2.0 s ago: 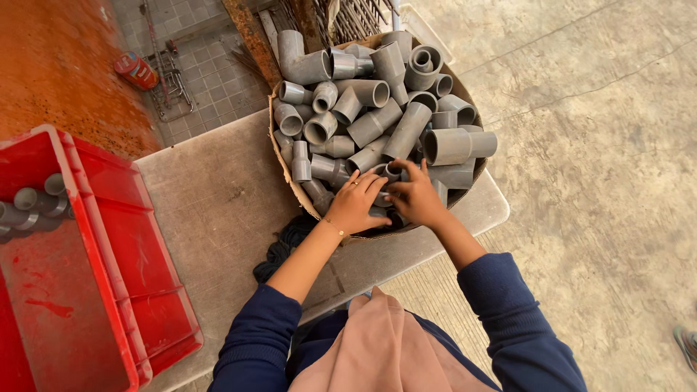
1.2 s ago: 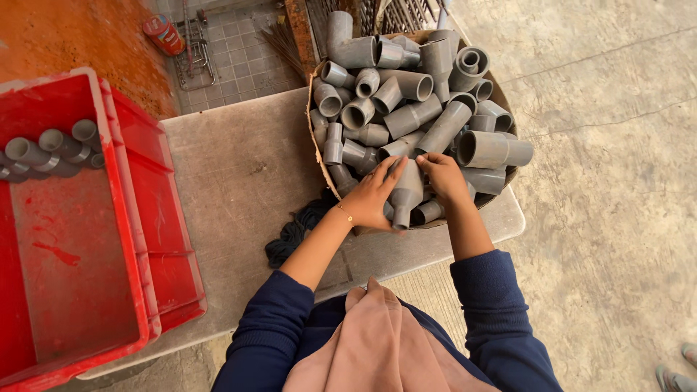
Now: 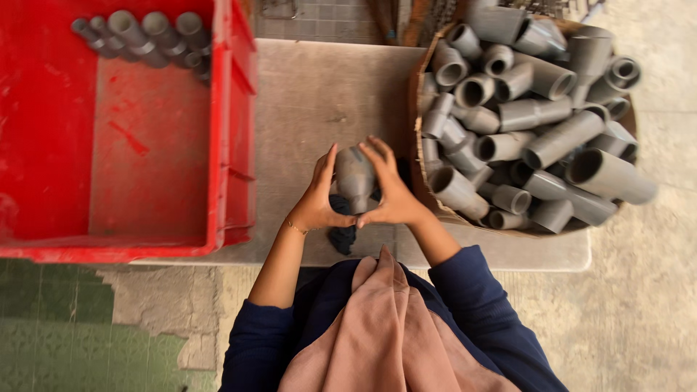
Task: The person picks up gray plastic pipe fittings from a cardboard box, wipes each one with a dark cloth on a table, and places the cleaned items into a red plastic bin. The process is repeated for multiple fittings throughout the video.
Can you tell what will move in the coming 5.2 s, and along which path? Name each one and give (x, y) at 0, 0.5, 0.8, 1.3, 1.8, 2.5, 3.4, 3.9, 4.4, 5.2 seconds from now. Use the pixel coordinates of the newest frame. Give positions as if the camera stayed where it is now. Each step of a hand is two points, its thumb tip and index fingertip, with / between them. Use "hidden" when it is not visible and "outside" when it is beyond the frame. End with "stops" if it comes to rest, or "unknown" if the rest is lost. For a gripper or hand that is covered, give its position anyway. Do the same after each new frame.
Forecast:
large gray pipe reducer: (354, 177) (308, 200) (308, 197) (305, 199) (309, 199) (303, 203) (322, 196) (310, 200) (311, 193) (307, 198)
dark blue cloth: (344, 229) (375, 187) (362, 190) (357, 185) (360, 189) (361, 187) (370, 182) (363, 192) (368, 191) (369, 194)
left hand: (364, 230)/(338, 145) (318, 237)/(303, 173) (320, 237)/(301, 172) (323, 235)/(301, 174) (320, 236)/(296, 175) (316, 240)/(285, 182) (331, 232)/(313, 172) (333, 235)/(299, 180) (334, 230)/(294, 178) (328, 230)/(291, 177)
right hand: (355, 238)/(359, 144) (338, 214)/(319, 207) (309, 203)/(301, 187) (298, 199)/(290, 176) (320, 227)/(308, 210) (302, 181)/(298, 171) (379, 156)/(382, 161) (298, 200)/(291, 183) (309, 173)/(307, 161) (304, 193)/(308, 175)

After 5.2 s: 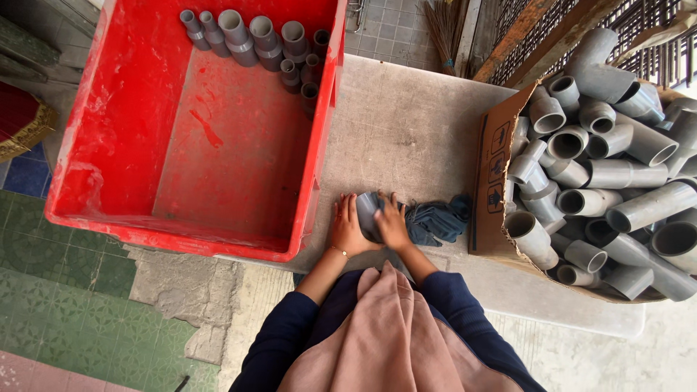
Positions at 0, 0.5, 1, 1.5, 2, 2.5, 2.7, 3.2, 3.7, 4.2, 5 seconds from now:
left hand: (383, 249)/(358, 191) (378, 254)/(341, 200) (380, 255)/(345, 196) (384, 252)/(344, 197) (381, 251)/(351, 195) (383, 252)/(351, 194) (379, 253)/(356, 194) (371, 246)/(351, 194) (375, 251)/(347, 197) (374, 249)/(359, 194) (372, 250)/(347, 200)
right hand: (369, 209)/(372, 191) (351, 218)/(356, 188) (365, 197)/(362, 187) (363, 196)/(359, 185) (372, 216)/(368, 199) (360, 194)/(358, 181) (352, 226)/(351, 200) (351, 238)/(352, 210) (366, 258)/(360, 237) (376, 248)/(364, 235) (366, 243)/(368, 216)

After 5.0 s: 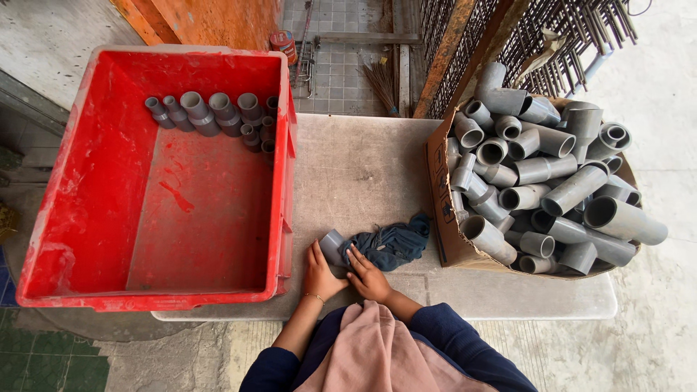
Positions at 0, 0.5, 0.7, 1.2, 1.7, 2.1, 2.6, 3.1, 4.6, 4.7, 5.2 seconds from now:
dark blue cloth: (390, 244) (391, 246) (391, 244) (391, 245) (381, 244) (375, 241) (378, 240) (376, 242) (388, 243) stops
left hand: (351, 282)/(319, 237) (353, 289)/(340, 235) (357, 281)/(339, 231) (360, 282)/(311, 237) (356, 286)/(312, 242) (358, 286)/(310, 243) (351, 285)/(314, 234) (350, 286)/(312, 236) (354, 285)/(311, 240) (349, 284)/(313, 238) (344, 280)/(318, 230)
right hand: (344, 275)/(341, 248) (341, 284)/(347, 258) (346, 275)/(346, 256) (349, 272)/(343, 265) (327, 272)/(315, 261) (320, 268)/(306, 255) (328, 268)/(315, 254) (320, 286)/(311, 256) (325, 259)/(322, 241) (327, 271)/(324, 243) (322, 283)/(315, 251)

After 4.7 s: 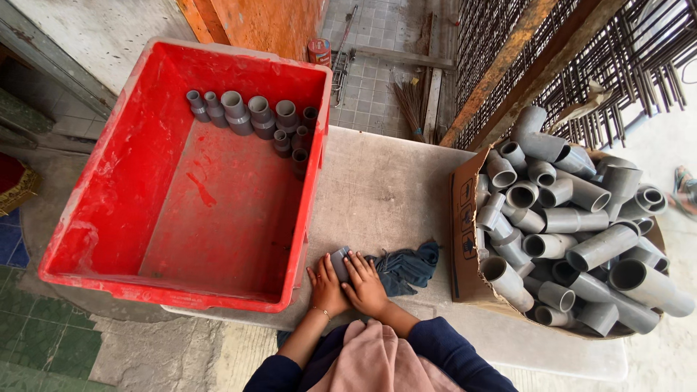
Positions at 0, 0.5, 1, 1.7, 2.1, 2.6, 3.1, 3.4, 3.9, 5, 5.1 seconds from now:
large gray pipe reducer: (341, 266) (345, 266) (347, 275) (347, 266) (341, 265) (339, 269) (342, 266) (347, 264) (346, 265) (355, 264) (355, 263)
left hand: (358, 303)/(329, 251) (353, 298)/(336, 244) (361, 313)/(349, 253) (364, 297)/(336, 252) (361, 300)/(341, 245) (352, 300)/(327, 248) (353, 300)/(342, 244) (358, 299)/(345, 246) (360, 297)/(333, 246) (371, 299)/(342, 244) (371, 298)/(343, 243)
right hand: (339, 287)/(340, 258) (333, 299)/(331, 265) (338, 278)/(349, 246) (333, 300)/(331, 266) (331, 280)/(331, 254) (330, 302)/(334, 261) (349, 296)/(350, 262) (359, 280)/(352, 266) (365, 293)/(359, 275) (358, 256)/(352, 242) (358, 260)/(354, 244)

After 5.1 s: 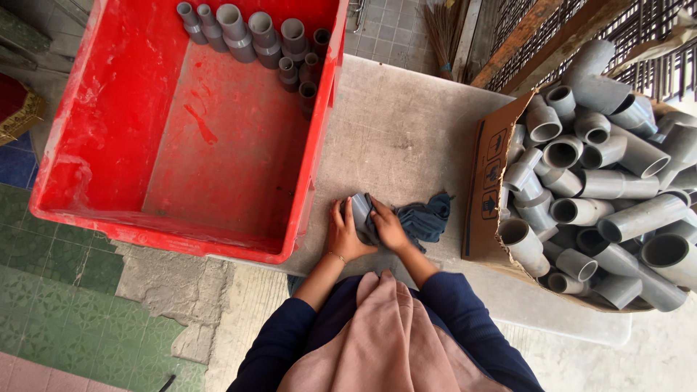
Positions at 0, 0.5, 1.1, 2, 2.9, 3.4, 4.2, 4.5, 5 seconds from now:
large gray pipe reducer: (363, 216) (376, 207) (381, 232) (231, 106) (281, 93) stops
left hand: (378, 250)/(351, 193) (384, 198)/(377, 195) (366, 217)/(388, 230) (206, 89)/(235, 125) (278, 85)/(284, 107) (246, 116)/(243, 119) (296, 82)/(281, 58) (470, 172)/(480, 118) (501, 199)/(532, 155)
right hand: (367, 211)/(363, 194) (408, 225)/(405, 213) (393, 260)/(374, 255) (230, 141)/(238, 94) (275, 99)/(294, 105) (229, 115)/(236, 116) (298, 83)/(348, 47) (479, 135)/(493, 114) (502, 198)/(536, 142)

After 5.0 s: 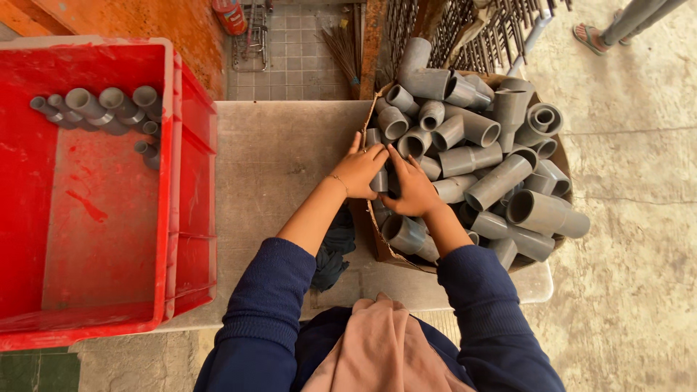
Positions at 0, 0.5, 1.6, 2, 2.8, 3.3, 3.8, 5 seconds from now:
dark blue cloth: (333, 250) (333, 250) (322, 242) (329, 245) (336, 238) (329, 241) (326, 244) (324, 244)
small gray pipe reducer: (379, 174) (305, 228) (276, 262) (277, 261) (277, 261) (274, 256) (274, 259) (280, 260)
left hand: (380, 202)/(394, 156) (317, 253)/(302, 208) (289, 284)/(277, 236) (284, 281)/(278, 239) (290, 282)/(276, 236) (287, 279)/(270, 235) (291, 284)/(267, 235) (291, 289)/(278, 236)
right hand: (377, 203)/(387, 145) (315, 251)/(309, 221) (271, 273)/(261, 253) (263, 292)/(266, 254) (282, 262)/(283, 233) (269, 271)/(265, 244) (289, 276)/(270, 266) (274, 271)/(265, 256)

